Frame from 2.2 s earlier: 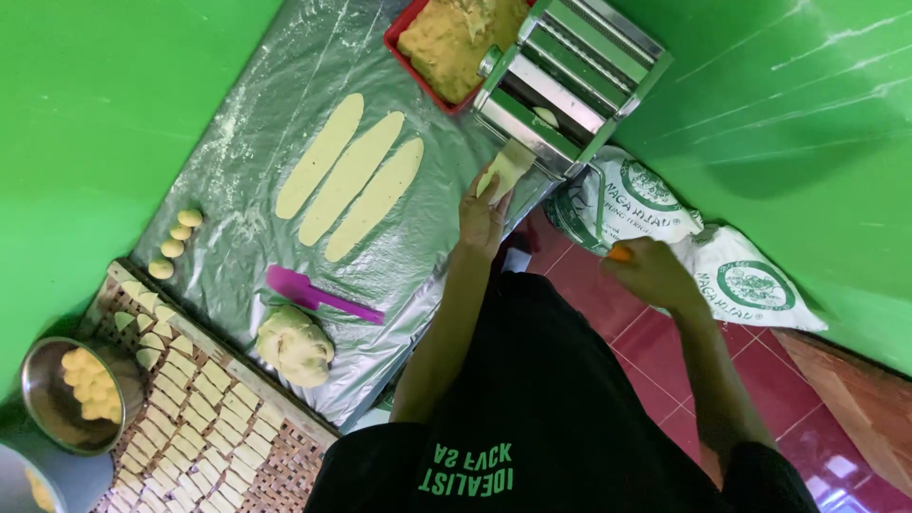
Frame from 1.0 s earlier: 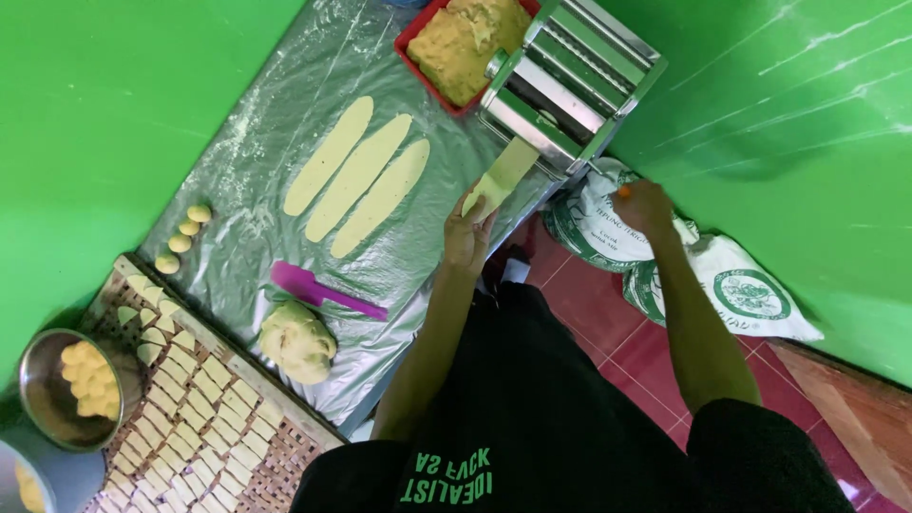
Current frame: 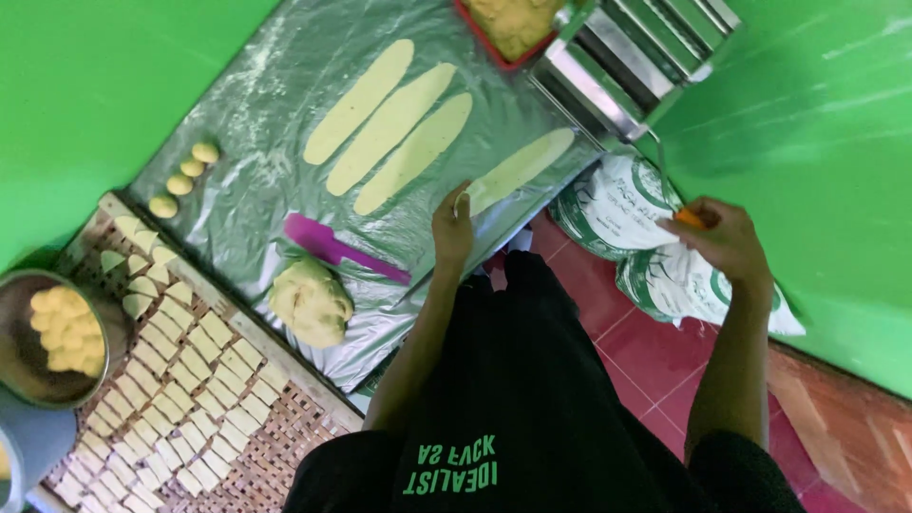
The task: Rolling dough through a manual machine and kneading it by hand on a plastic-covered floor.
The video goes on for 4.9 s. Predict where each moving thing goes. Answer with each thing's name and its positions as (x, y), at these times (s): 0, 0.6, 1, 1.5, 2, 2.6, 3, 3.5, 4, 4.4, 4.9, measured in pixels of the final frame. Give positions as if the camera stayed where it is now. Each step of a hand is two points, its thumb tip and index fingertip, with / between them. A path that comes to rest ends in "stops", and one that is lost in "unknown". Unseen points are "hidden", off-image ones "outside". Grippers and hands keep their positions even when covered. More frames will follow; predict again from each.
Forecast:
flat dough strip: (519, 170) (455, 193) (439, 200) (433, 203) (408, 191) (395, 175) stops
pasta machine crank with orange grip: (690, 217) (615, 231) stops
clear plastic cup with yellow lid: hidden hidden hidden hidden hidden hidden outside outside (360, 171) (347, 198) (373, 208)
left hand: (466, 198)/(468, 184) (427, 216)/(412, 199) (407, 226)/(390, 213) (404, 230)/(384, 214) (381, 230)/(361, 220) (390, 201)/(372, 189) (417, 185)/(402, 175) (412, 152)/(375, 135) (398, 169)/(345, 142) (387, 215)/(355, 210) (399, 225)/(370, 220)
right hand: (664, 226)/(678, 226) (546, 196)/(544, 198) (510, 168)/(512, 148) (510, 167)/(517, 157) (475, 127)/(481, 124) (467, 22)/(453, 1) outside outside (355, 206)/(301, 135) (345, 235)/(316, 196) (375, 191)/(371, 191)

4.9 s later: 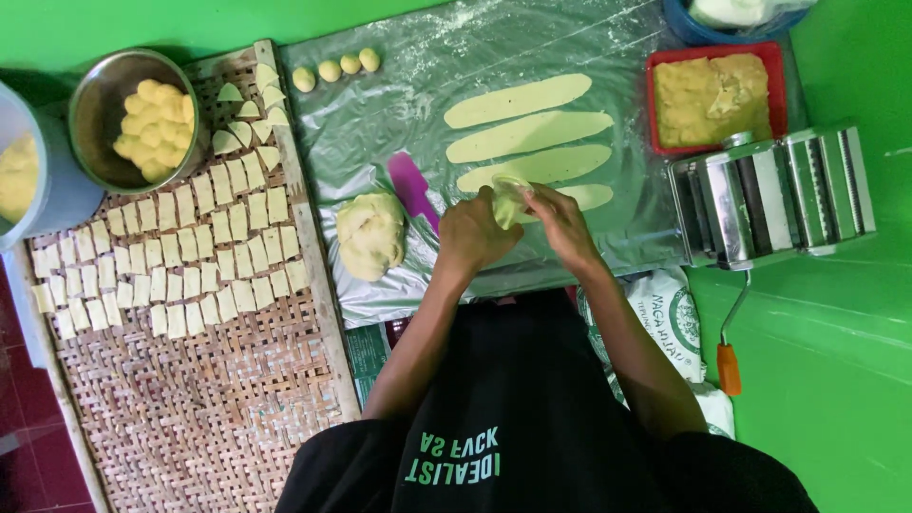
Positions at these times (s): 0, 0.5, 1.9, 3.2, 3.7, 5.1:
clear plastic cup with yellow lid: (507, 202) (507, 205) (538, 165) (593, 189) (604, 197) (652, 185)
left hand: (517, 231)/(489, 209) (519, 228)/(494, 201) (547, 180)/(541, 142) (588, 185)/(593, 189) (592, 198)/(600, 194) (661, 210)/(645, 172)
right hand: (528, 192)/(516, 188) (526, 192)/(516, 193) (603, 159)/(556, 167) (719, 215)/(747, 190) (715, 232)/(727, 199) (711, 216)/(660, 192)

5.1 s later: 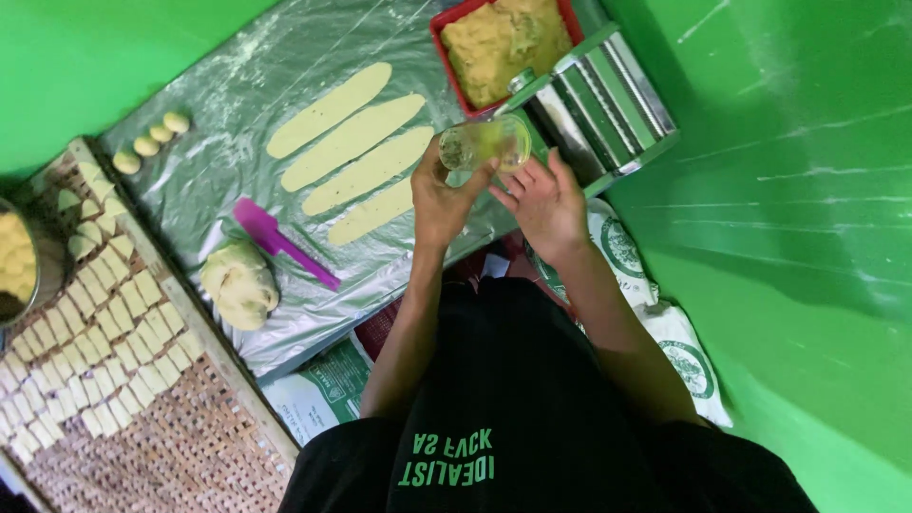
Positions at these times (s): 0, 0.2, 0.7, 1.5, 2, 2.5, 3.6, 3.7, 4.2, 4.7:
clear plastic cup with yellow lid: (484, 145) (455, 156) (401, 195) (321, 170) (288, 141) (350, 160) (462, 135) (460, 133) (468, 136) (474, 132)
left hand: (502, 166)/(474, 136) (468, 172)/(446, 128) (419, 212)/(408, 146) (337, 183)/(329, 149) (287, 142)/(296, 131) (337, 157)/(357, 166) (442, 134)/(458, 140) (441, 134)/(456, 142) (446, 138)/(462, 137) (446, 134)/(466, 135)
right hand: (556, 151)/(506, 145) (531, 147)/(482, 142) (459, 160)/(440, 169) (402, 149)/(367, 158) (380, 177)/(377, 164) (418, 152)/(433, 171) (561, 133)/(563, 94) (566, 147)/(565, 112) (541, 162)/(546, 118) (522, 165)/(528, 109)

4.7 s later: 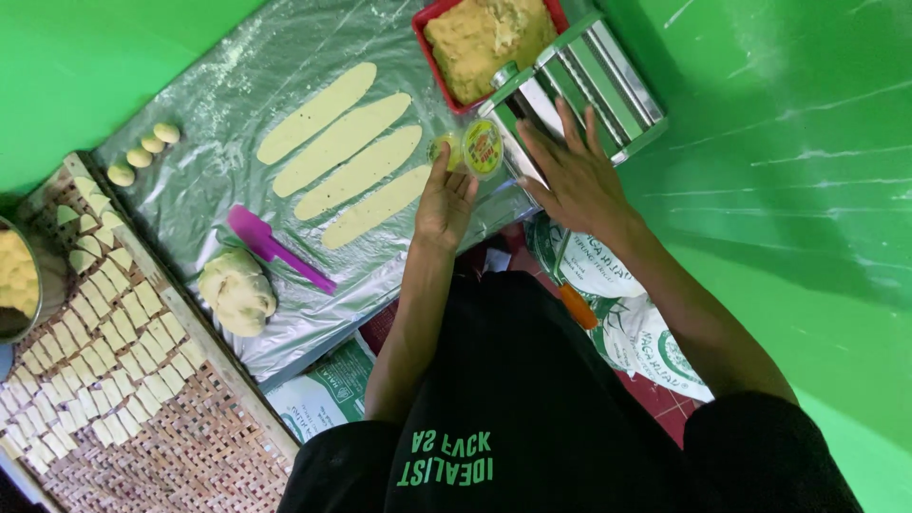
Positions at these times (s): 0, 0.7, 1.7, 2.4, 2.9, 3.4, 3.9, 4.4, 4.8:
clear plastic cup with yellow lid: (470, 148) (464, 127) outside outside outside outside hidden hidden hidden
left hand: (442, 151)/(462, 150) (430, 119)/(461, 133) outside outside (410, 100)/(445, 105) (436, 131)/(458, 136) (439, 212)/(461, 198) (422, 267)/(442, 251) (422, 269)/(441, 256)
right hand: (521, 179)/(523, 122) (550, 182)/(549, 149) (555, 160)/(560, 125) (475, 2)/outside outside (516, 27)/(500, 8) (528, 150)/(527, 117) (492, 134)/(492, 90) (524, 170)/(524, 132)

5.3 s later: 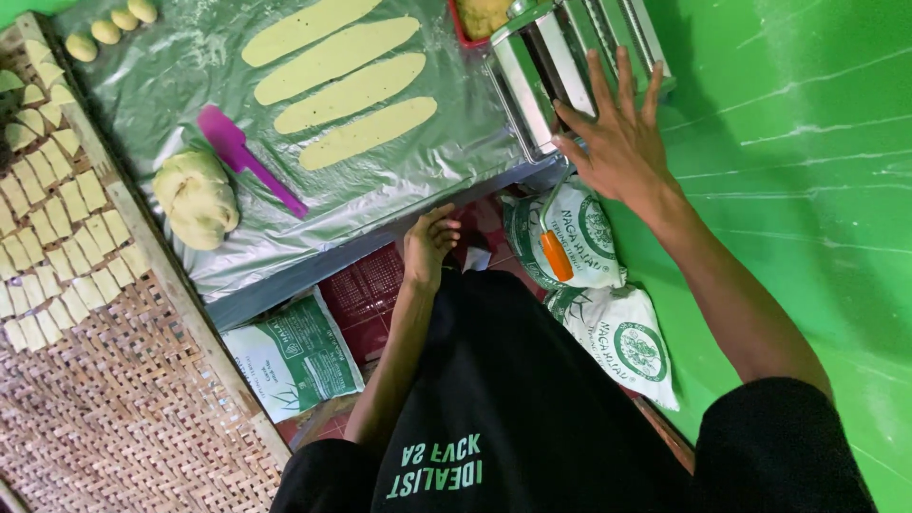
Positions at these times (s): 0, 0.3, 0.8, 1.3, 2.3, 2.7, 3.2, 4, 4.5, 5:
large lump of dough: (195, 200) (195, 200) (195, 200) (195, 200) (195, 200) (212, 210) (207, 205) (187, 199) (180, 198) (172, 193)
left hand: (429, 215)/(451, 207) (427, 217)/(449, 209) (425, 211)/(447, 204) (402, 216)/(422, 208) (272, 242)/(236, 241) (292, 218)/(206, 211) (289, 214)/(210, 208) (233, 219)/(227, 212) (237, 195)/(257, 199) (182, 175)/(200, 195)
right hand: (555, 136)/(560, 102) (568, 139)/(577, 126) (567, 116)/(565, 92) (571, 83)/(487, 94) (272, 201)/(255, 183) (232, 197)/(214, 171) (180, 192)/(217, 187) (199, 150)/(204, 150) (162, 177)/(181, 154) (190, 137)/(223, 166)

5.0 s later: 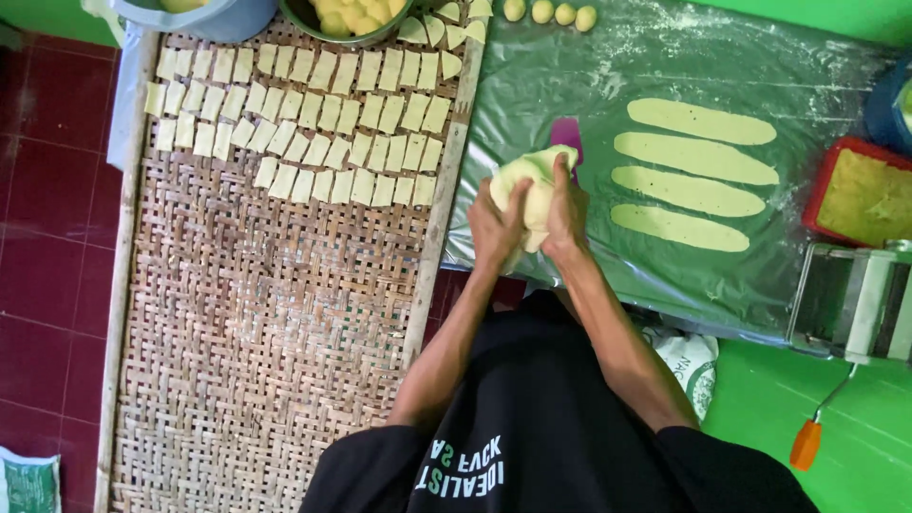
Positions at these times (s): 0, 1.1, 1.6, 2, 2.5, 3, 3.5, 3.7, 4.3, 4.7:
large lump of dough: (530, 191) (514, 195) (546, 179) (548, 199) (544, 189) (529, 203) (547, 174) (539, 165) (550, 208) (529, 196)
left hand: (540, 179)/(516, 191) (475, 166)/(483, 174) (541, 173)/(535, 195) (526, 150)/(522, 177) (551, 193)/(523, 195) (538, 189)/(529, 192) (575, 221)/(506, 154) (544, 177)/(512, 140) (530, 178)/(525, 207) (495, 151)/(509, 173)
right hand: (561, 152)/(539, 178) (508, 228)/(556, 164) (561, 155)/(557, 158) (578, 172)/(566, 162) (565, 183)/(586, 175) (542, 180)/(536, 157) (593, 162)/(578, 165) (582, 171)/(558, 152) (530, 216)/(536, 165) (538, 170)/(536, 174)

